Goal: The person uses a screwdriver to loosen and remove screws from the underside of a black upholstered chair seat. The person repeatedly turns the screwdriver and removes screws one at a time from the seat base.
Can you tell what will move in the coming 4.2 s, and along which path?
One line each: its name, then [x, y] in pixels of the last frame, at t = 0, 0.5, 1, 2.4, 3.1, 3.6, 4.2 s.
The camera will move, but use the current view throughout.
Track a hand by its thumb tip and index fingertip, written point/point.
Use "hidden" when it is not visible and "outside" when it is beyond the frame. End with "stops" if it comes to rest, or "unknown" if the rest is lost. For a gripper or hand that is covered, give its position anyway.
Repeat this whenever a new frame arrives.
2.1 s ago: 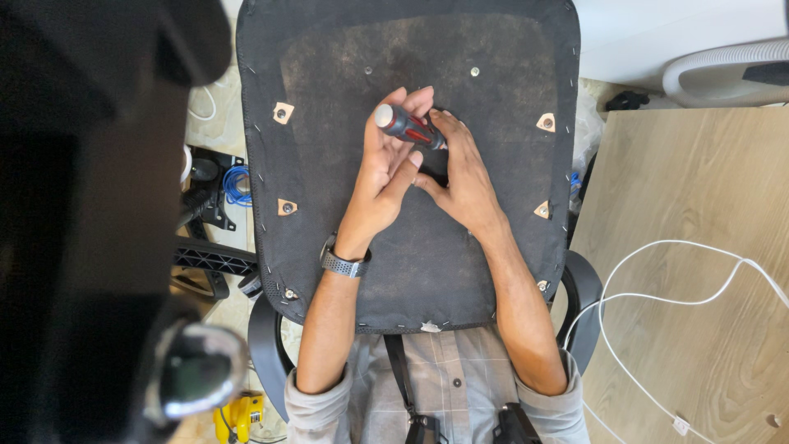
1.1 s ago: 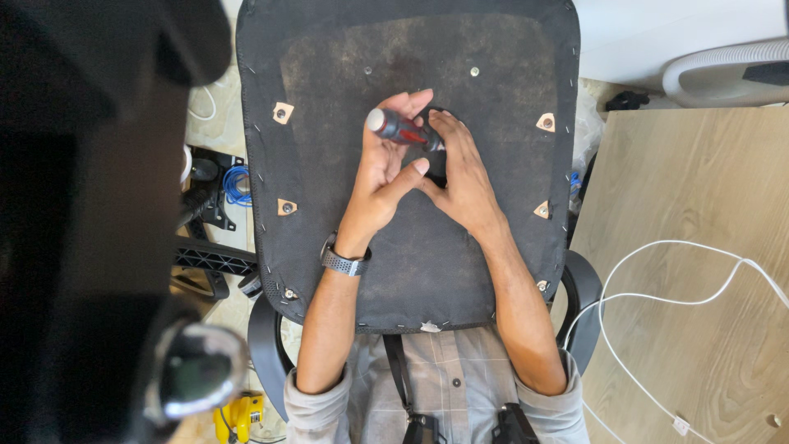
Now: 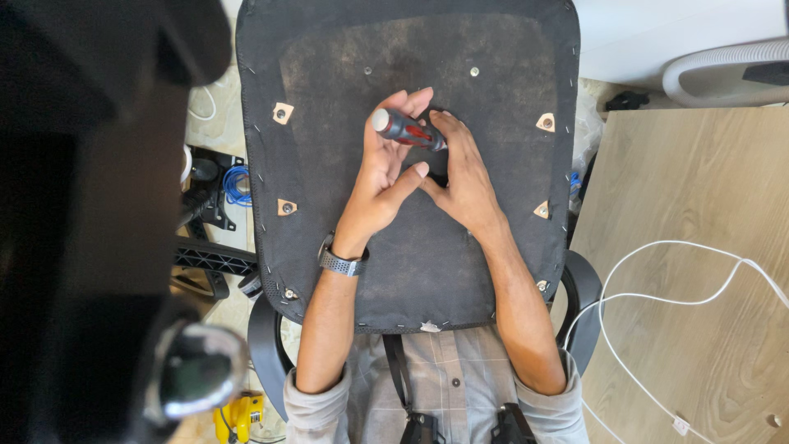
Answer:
red and black screwdriver: [408, 130] [403, 132] [407, 134] [413, 150] [416, 132] [417, 135] [421, 138]
left hand: [426, 161]/[402, 98] [431, 159]/[396, 101] [433, 159]/[405, 99] [438, 160]/[409, 115] [425, 159]/[404, 100] [432, 163]/[414, 103] [433, 158]/[414, 105]

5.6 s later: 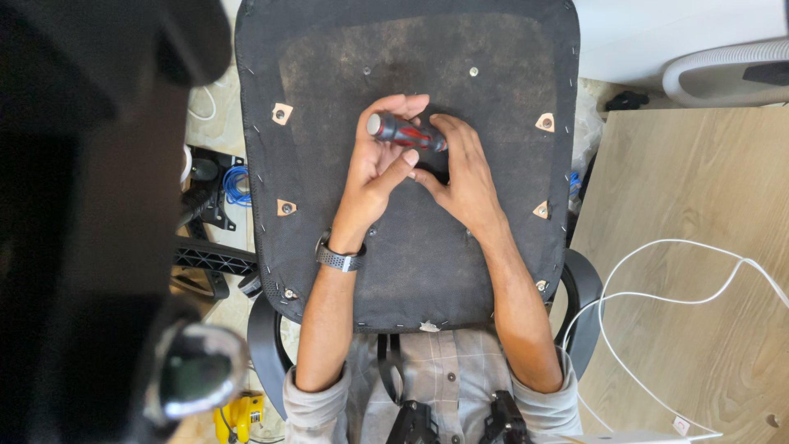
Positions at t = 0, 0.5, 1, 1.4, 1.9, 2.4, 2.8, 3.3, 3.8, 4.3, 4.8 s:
red and black screwdriver: [407, 133] [416, 150] [409, 148] [410, 148] [410, 147] [415, 133] [415, 139] [426, 119] [398, 130] [405, 144] [393, 134]
left hand: [420, 152]/[402, 104] [433, 165]/[416, 108] [433, 160]/[408, 113] [431, 157]/[410, 116] [432, 156]/[407, 114] [422, 154]/[409, 98] [430, 154]/[412, 108] [393, 123]/[384, 114] [407, 139]/[394, 107] [413, 155]/[386, 96] [408, 149]/[380, 99]
right hand: [412, 174]/[435, 118] [423, 169]/[437, 119] [415, 172]/[433, 119] [412, 174]/[433, 119] [414, 174]/[434, 119] [420, 168]/[438, 122] [451, 145]/[455, 141] [455, 139]/[463, 137] [432, 152]/[437, 143] [405, 183]/[427, 118] [411, 173]/[424, 123]

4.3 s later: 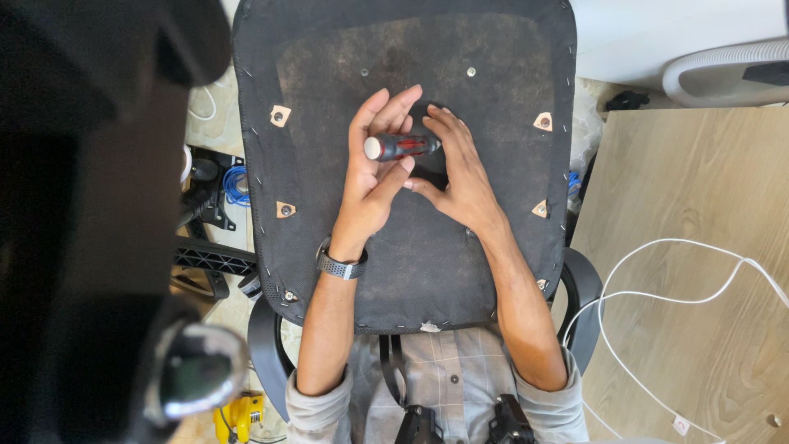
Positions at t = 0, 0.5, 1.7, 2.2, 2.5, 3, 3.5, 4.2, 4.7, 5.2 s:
left hand: [412, 157]/[384, 98] [407, 151]/[378, 100] [424, 155]/[413, 111] [423, 159]/[407, 109] [435, 168]/[405, 104] [440, 173]/[408, 114] [428, 165]/[411, 122] [430, 163]/[400, 103] [429, 168]/[412, 120] [435, 169]/[412, 116]
right hand: [404, 184]/[426, 119] [410, 174]/[422, 124] [406, 183]/[429, 119] [406, 183]/[430, 119] [415, 178]/[427, 121] [416, 176]/[428, 122] [408, 180]/[428, 124] [409, 181]/[422, 130] [407, 181]/[421, 136] [412, 179]/[427, 124]

